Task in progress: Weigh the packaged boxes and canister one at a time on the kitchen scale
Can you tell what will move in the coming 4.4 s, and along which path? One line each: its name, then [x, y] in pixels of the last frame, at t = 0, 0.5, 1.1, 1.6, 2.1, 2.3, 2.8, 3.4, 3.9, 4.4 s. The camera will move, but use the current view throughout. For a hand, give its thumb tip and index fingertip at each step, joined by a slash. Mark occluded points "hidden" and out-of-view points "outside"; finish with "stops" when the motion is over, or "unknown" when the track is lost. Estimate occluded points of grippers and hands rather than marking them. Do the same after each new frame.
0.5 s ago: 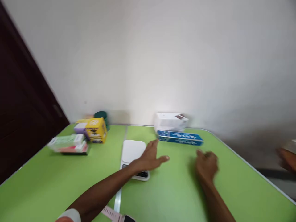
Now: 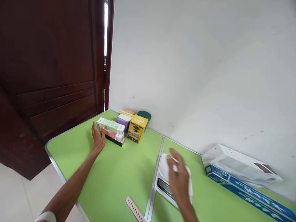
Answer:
light green and white box: [111, 126] [111, 125] [176, 168] [176, 170] [176, 170] [176, 169] [249, 186] [249, 182] stops
left hand: [103, 127]/[95, 122] [101, 123]/[98, 120] [156, 178]/[150, 154] [145, 157]/[141, 147] [149, 162]/[143, 149] [161, 173]/[153, 155] [246, 196]/[217, 163] [240, 189]/[215, 162] [135, 143]/[126, 127] [103, 125]/[104, 127]

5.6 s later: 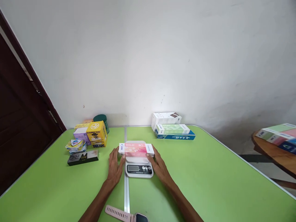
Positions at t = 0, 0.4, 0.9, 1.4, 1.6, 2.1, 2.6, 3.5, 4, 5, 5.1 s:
pink and white box: [136, 149] [136, 149] [136, 149] [171, 131] [179, 123] [174, 126] stops
black and silver R&O box: [83, 158] [83, 158] [83, 158] [83, 158] [83, 158] [83, 158] [83, 158] [94, 148] [135, 147] [136, 147] [140, 146]
left hand: [123, 154]/[120, 147] [113, 151]/[112, 147] [123, 157]/[117, 147] [162, 137]/[153, 127] [172, 127]/[160, 119] [166, 131]/[155, 123] [97, 154]/[85, 145] [79, 155]/[79, 150] [123, 151]/[118, 143] [124, 156]/[121, 145] [129, 153]/[125, 142]
right hand: [149, 152]/[150, 145] [161, 150]/[156, 150] [157, 155]/[152, 149] [191, 137]/[187, 133] [195, 126]/[190, 124] [193, 131]/[196, 129] [134, 151]/[135, 140] [99, 156]/[107, 142] [148, 154]/[151, 144] [151, 155]/[151, 147] [155, 153]/[155, 144]

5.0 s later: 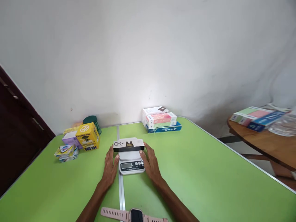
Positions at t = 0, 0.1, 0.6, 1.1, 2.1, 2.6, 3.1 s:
black and silver R&O box: [129, 145] [132, 143] [160, 110] [160, 114] stops
large yellow WATER box: [88, 136] [88, 136] [88, 136] [88, 136] [92, 137] [92, 144] [126, 136]
left hand: [117, 155]/[113, 145] [121, 152]/[117, 142] [153, 117]/[145, 110] [151, 125]/[142, 118] [87, 141]/[81, 137] [88, 149]/[83, 148] [124, 140]/[118, 141]
right hand: [142, 150]/[142, 142] [146, 147]/[146, 139] [173, 109]/[172, 106] [175, 115]/[179, 112] [93, 125]/[91, 128] [96, 135]/[91, 136] [134, 127]/[126, 126]

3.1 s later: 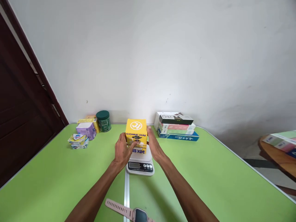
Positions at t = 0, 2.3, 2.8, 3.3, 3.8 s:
large yellow WATER box: [136, 136] hidden [197, 138] [201, 139] [201, 139]

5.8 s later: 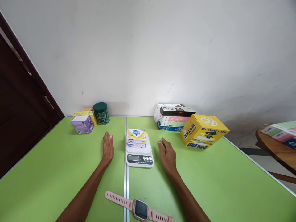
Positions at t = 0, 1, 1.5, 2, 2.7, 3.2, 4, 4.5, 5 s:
white and yellow soap pack: [136, 139] [135, 137] [168, 130] [169, 132] [174, 133] stops
purple and white pack: [82, 124] [82, 124] [82, 124] [82, 124] [82, 124] [82, 124] [84, 133] [127, 134] [137, 136]
left hand: [110, 135]/[107, 132] [133, 145]/[129, 137] [162, 138]/[160, 128] [164, 141]/[163, 131] [170, 141]/[164, 129] [86, 136]/[76, 133] [87, 143]/[80, 134] [124, 152]/[119, 134] [125, 152]/[122, 134]
right hand: [160, 142]/[160, 138] [139, 147]/[137, 130] [170, 137]/[167, 123] [172, 143]/[175, 128] [173, 150]/[177, 141] [100, 144]/[102, 136] [87, 141]/[88, 132] [128, 142]/[129, 135] [146, 144]/[148, 136]

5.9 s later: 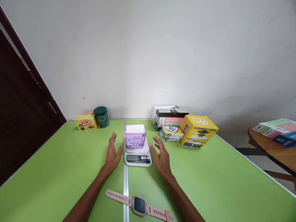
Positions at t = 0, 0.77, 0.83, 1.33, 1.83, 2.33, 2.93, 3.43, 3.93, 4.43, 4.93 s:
purple and white pack: [136, 136] [193, 146] [201, 147] [205, 145] [202, 146] stops
yellow snack box with red lettering: [86, 122] [86, 122] [86, 122] [86, 122] [86, 122] [88, 122] [86, 129] [116, 125] [139, 137] stops
left hand: [122, 146]/[115, 133] [195, 170]/[181, 142] [202, 171]/[187, 142] [210, 174]/[189, 143] [107, 132]/[96, 126] [80, 124]/[77, 124] [78, 132]/[79, 131] [105, 134]/[105, 126] [127, 145]/[122, 135] [112, 140]/[109, 135] [122, 143]/[117, 133]
right hand: [150, 144]/[154, 136] [198, 155]/[201, 145] [206, 155]/[208, 146] [208, 154]/[209, 151] unknown

